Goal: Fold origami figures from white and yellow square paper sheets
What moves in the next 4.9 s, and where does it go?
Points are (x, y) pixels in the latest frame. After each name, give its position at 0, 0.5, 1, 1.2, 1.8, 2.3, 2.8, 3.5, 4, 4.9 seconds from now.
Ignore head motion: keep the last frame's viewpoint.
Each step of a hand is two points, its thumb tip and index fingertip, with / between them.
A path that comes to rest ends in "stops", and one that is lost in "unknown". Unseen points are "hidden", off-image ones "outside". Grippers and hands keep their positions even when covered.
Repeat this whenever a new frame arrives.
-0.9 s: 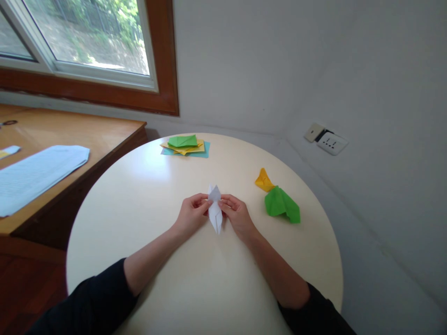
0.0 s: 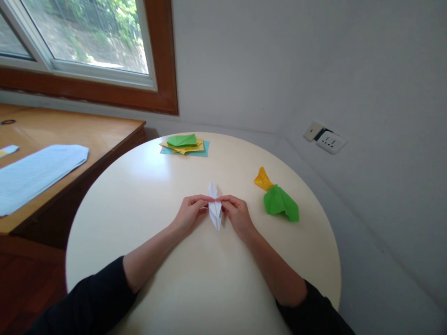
white origami paper figure: (214, 207) (214, 199) (217, 195) (216, 199) (219, 200) (217, 190) (215, 191) (214, 192) stops
left hand: (211, 201)/(215, 201) (215, 199)/(210, 193) (214, 199)/(211, 188) (213, 199)/(215, 197) (216, 201)/(217, 197) (214, 199)/(213, 199) (216, 202)/(211, 205) (217, 201)/(211, 196) (213, 198)/(211, 201) (215, 200)/(212, 194)
right hand: (221, 203)/(218, 201) (217, 202)/(219, 191) (220, 200)/(220, 195) (222, 200)/(219, 199) (223, 204)/(221, 198) (219, 203)/(215, 200) (219, 201)/(217, 199) (217, 201)/(222, 196) (216, 201)/(217, 194) (214, 204)/(217, 199)

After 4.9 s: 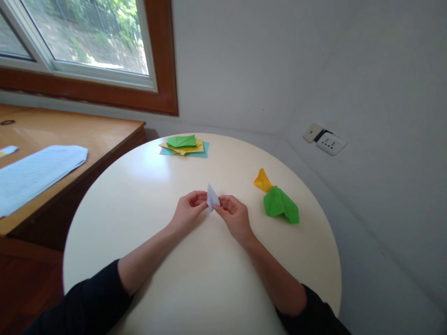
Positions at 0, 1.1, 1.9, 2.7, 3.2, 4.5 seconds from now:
white origami paper figure: (212, 197) (215, 195) (210, 197) (210, 209) stops
left hand: (214, 202)/(211, 196) (216, 203)/(210, 200) (214, 202)/(215, 200) (212, 205)/(213, 212) (212, 204)/(212, 212) (213, 211)/(214, 210)

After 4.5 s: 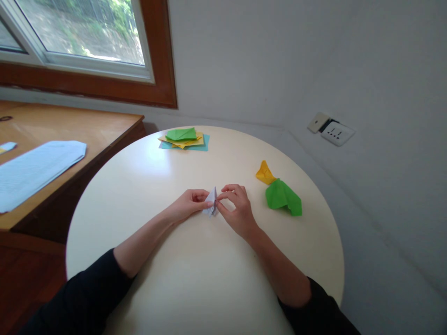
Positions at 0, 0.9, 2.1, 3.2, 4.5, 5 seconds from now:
white origami paper figure: (211, 202) (209, 200) (214, 188) (210, 198) (213, 200) (214, 202)
left hand: (214, 204)/(215, 203) (213, 197)/(211, 199) (208, 188)/(203, 184) (209, 188)/(209, 194) (210, 197)/(209, 201) (210, 201)/(210, 203)

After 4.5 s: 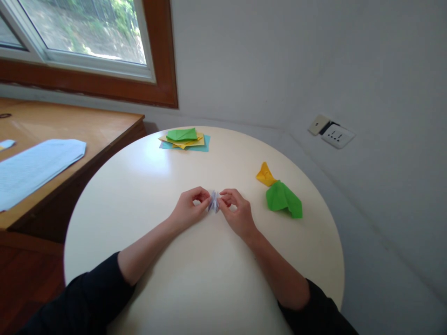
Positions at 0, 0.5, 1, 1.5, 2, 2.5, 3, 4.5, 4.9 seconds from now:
right hand: (219, 200)/(221, 195) (219, 201)/(221, 206) (221, 200)/(222, 205) (220, 201)/(218, 204) (220, 200)/(221, 205) (222, 197)/(223, 202) (221, 200)/(218, 202) (220, 203)/(212, 199) (220, 206)/(216, 209)

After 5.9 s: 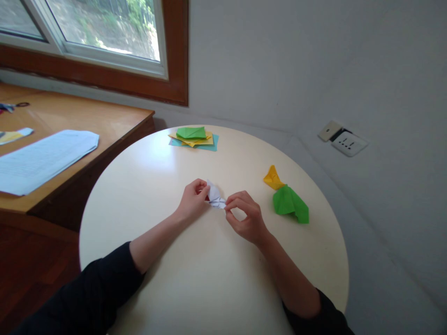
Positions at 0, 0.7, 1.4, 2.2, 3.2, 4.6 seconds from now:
white origami paper figure: (215, 196) (213, 195) (222, 191) (257, 180) (255, 182) (226, 199)
left hand: (213, 186)/(209, 190) (207, 184)/(202, 186) (219, 193)/(219, 187) (215, 191)/(215, 186) (215, 191)/(214, 186) (228, 210)/(228, 192)
right hand: (230, 210)/(227, 215) (230, 210)/(227, 215) (235, 200)/(231, 202) (266, 186)/(262, 185) (268, 187)/(263, 181) (238, 196)/(236, 202)

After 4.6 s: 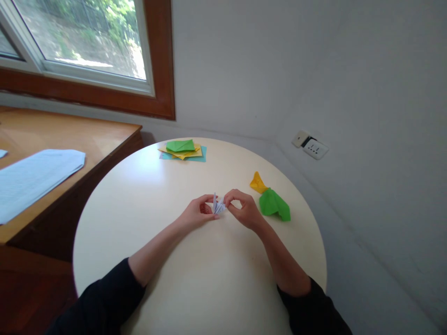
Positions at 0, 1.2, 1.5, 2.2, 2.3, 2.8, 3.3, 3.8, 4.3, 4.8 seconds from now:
white origami paper figure: (219, 207) (217, 205) (215, 204) (209, 200) (209, 200) (207, 201) (209, 201) (210, 200) (251, 187) (250, 189)
left hand: (220, 217)/(220, 200) (216, 205)/(214, 201) (212, 202)/(211, 204) (206, 197)/(201, 199) (206, 196)/(200, 198) (200, 197)/(196, 194) stops
right hand: (228, 203)/(228, 208) (224, 205)/(222, 211) (225, 205)/(223, 212) (225, 208)/(221, 214) (225, 208)/(221, 214) (224, 209)/(220, 214) (225, 208)/(221, 213) (226, 207)/(221, 210) (261, 192)/(258, 192) (260, 194)/(257, 193)

